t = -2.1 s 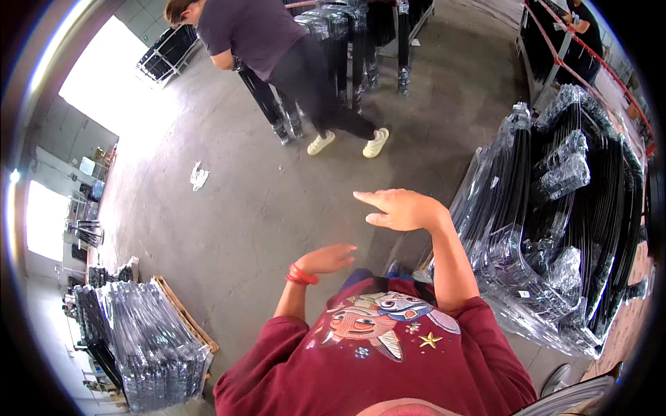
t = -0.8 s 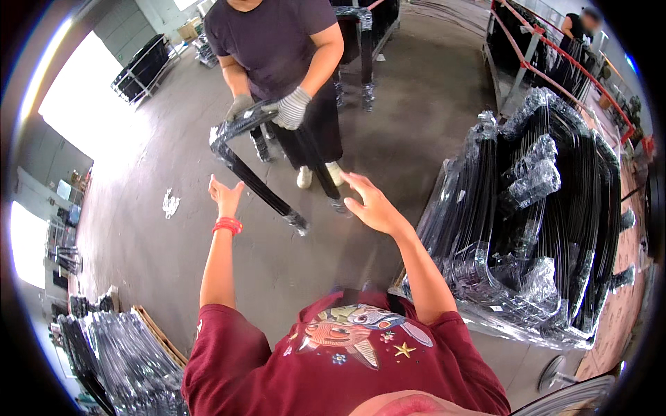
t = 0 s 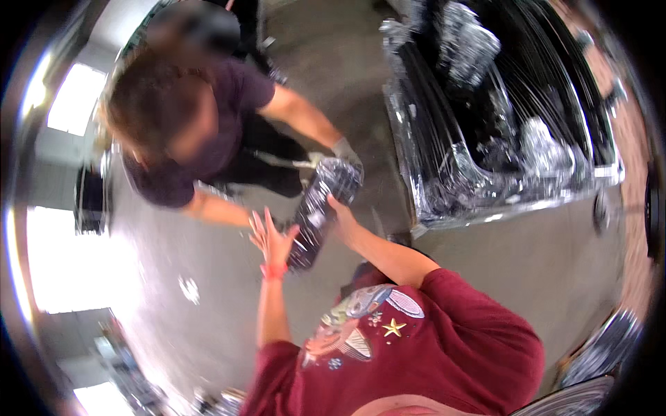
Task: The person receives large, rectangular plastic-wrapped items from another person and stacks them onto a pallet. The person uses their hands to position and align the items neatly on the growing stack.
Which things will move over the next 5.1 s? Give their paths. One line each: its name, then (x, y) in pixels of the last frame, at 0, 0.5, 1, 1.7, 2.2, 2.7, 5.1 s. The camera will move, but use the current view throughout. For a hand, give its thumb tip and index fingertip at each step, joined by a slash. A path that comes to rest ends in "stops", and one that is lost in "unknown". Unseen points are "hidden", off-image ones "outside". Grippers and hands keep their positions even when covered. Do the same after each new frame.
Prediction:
plastic-wrapped bundle of black U-shaped metal tubes: (321, 208) (329, 229) (318, 251) outside (557, 320) (621, 266) hidden
left hand: (297, 228)/(265, 210) (326, 272)/(320, 264) (307, 294)/(295, 278) (351, 359)/(343, 344) (440, 312)/(429, 292) (511, 227)/(525, 221) (624, 175)/(626, 172)
right hand: (329, 195)/(319, 196) (343, 206)/(335, 208) (350, 224)/(331, 218) (513, 311)/(488, 293) (615, 246)/(604, 224) (611, 226)/(608, 213) (633, 179)/(628, 177)

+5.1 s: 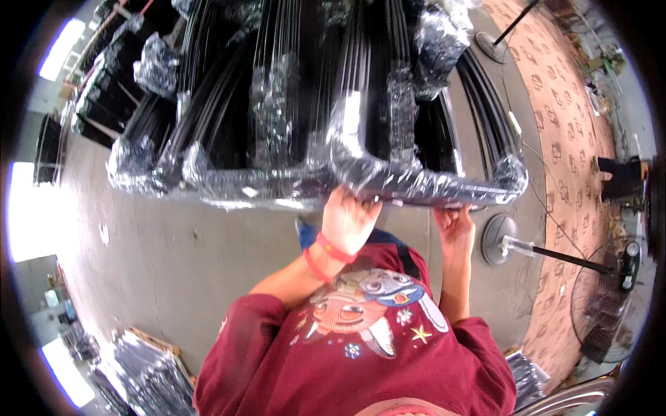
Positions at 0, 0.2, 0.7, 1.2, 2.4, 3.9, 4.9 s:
plastic-wrapped bundle of black U-shaped metal tubes: (427, 186) (430, 168) (433, 182) (420, 189) (407, 186) (397, 191) (392, 190)
left hand: (351, 186)/(367, 181) (362, 179)/(368, 176) (393, 195)/(392, 190) (383, 174)/(382, 159) (376, 170)/(363, 168) (353, 155)/(350, 147) (336, 168)/(337, 151)
right hand: (469, 203)/(452, 196) (473, 190)/(457, 183) (465, 191)/(453, 186) (441, 198)/(426, 200) (477, 159)/(477, 155) (471, 160)/(464, 156) (474, 153)/(466, 147)

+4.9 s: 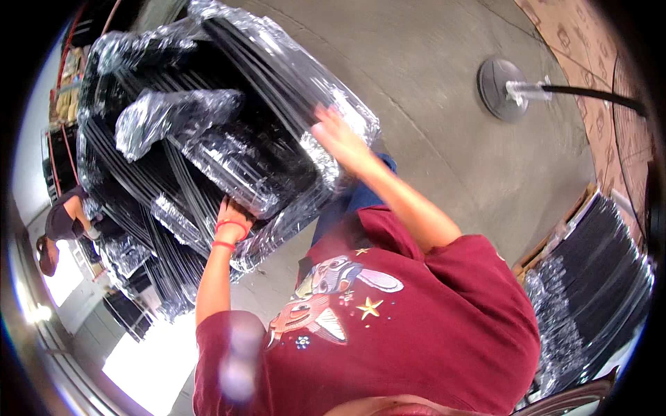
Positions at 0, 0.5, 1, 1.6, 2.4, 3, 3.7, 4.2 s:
plastic-wrapped bundle of black U-shaped metal tubes: (291, 216) (326, 190) (335, 170) (312, 161) stops
plastic-wrapped bundle of black U-shaped metal tubes: hidden hidden hidden (146, 329) (146, 329) (168, 324) (187, 328) (186, 338)
left hand: (253, 220)/(246, 201) (269, 210)/(257, 201) (288, 222)/(275, 209) (223, 392)/(221, 393) (208, 330)/(206, 326) (176, 332)/(175, 323) (201, 327)/(200, 320) (201, 337)/(199, 329)
right hand: (324, 118)/(326, 101) (314, 156)/(313, 115) (303, 218)/(291, 200) (210, 288)/(204, 286) (183, 329)/(183, 330) (182, 329)/(182, 326) (189, 314)/(189, 315) (188, 327)/(188, 326)

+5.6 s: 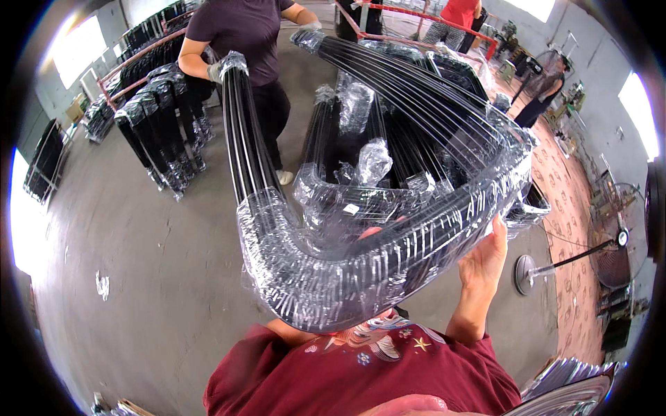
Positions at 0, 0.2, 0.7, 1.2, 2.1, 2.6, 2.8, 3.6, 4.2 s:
plastic-wrapped bundle of black U-shaped metal tubes: (406, 250) (403, 229) (407, 164) (512, 181) (562, 212) (550, 204) stops
left hand: (354, 287)/(352, 227) (356, 260)/(357, 213) (377, 195)/(374, 160) (480, 211)/(476, 184) (546, 230)/(543, 217) (540, 216)/(540, 212) (543, 212)/(542, 209) (547, 214)/(539, 212) (538, 216)/(533, 198)
right hand: (498, 215)/(482, 199) (490, 216)/(474, 201) (463, 180)/(445, 170) (530, 202)/(518, 192) (567, 226)/(559, 221) (556, 210)/(547, 208) (557, 209)/(547, 207) (550, 213)/(546, 220) (550, 196)/(553, 201)

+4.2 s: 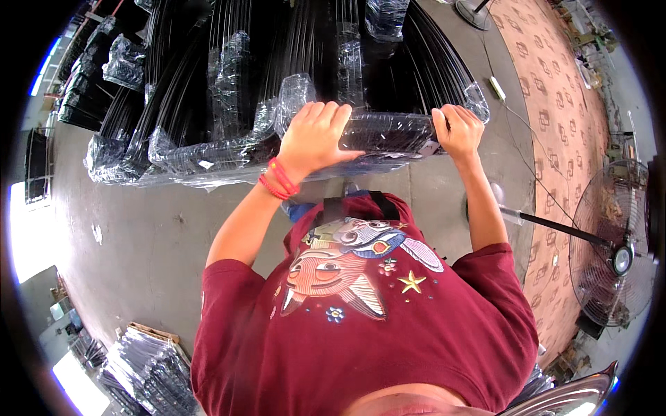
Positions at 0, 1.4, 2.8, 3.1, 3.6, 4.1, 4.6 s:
plastic-wrapped bundle of black U-shaped metal tubes: (385, 132) (375, 128) (371, 127) (365, 131) (368, 126) (395, 124) (389, 135)
left hand: (359, 151)/(344, 110) (342, 145)/(346, 99) (338, 86)/(330, 77) (338, 97)/(328, 86) (322, 84)/(319, 76) (391, 118)/(380, 95) (442, 141)/(405, 150)
right hand: (431, 107)/(443, 118) (460, 104)/(447, 100) (350, 132)/(353, 99) (342, 143)/(353, 111) (398, 71)/(390, 62) (486, 88)/(467, 79) (462, 68)/(439, 77)

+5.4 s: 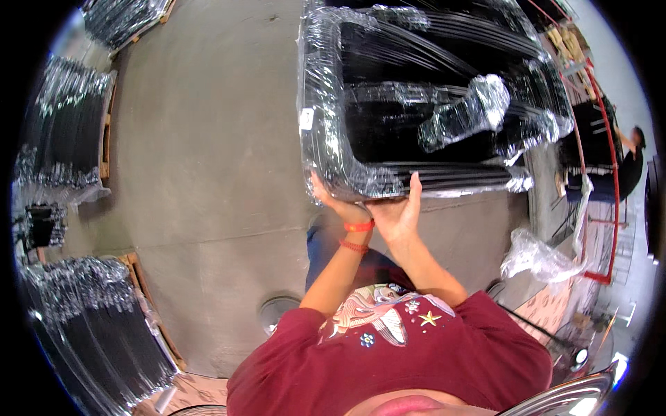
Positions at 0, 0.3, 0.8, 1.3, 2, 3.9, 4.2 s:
plastic-wrapped bundle of black U-shaped metal tubes: (325, 104) (327, 103) (328, 103) (322, 97) (336, 85) outside outside
left hand: (316, 188)/(319, 165) (314, 186)/(316, 166) (311, 180)/(307, 163) (370, 167)/(367, 146) (376, 156)/(374, 146) outside outside
right hand: (419, 173)/(386, 161) (413, 166)/(390, 159) (406, 182)/(383, 184) (386, 183)/(381, 149) (397, 177)/(391, 159) outside outside

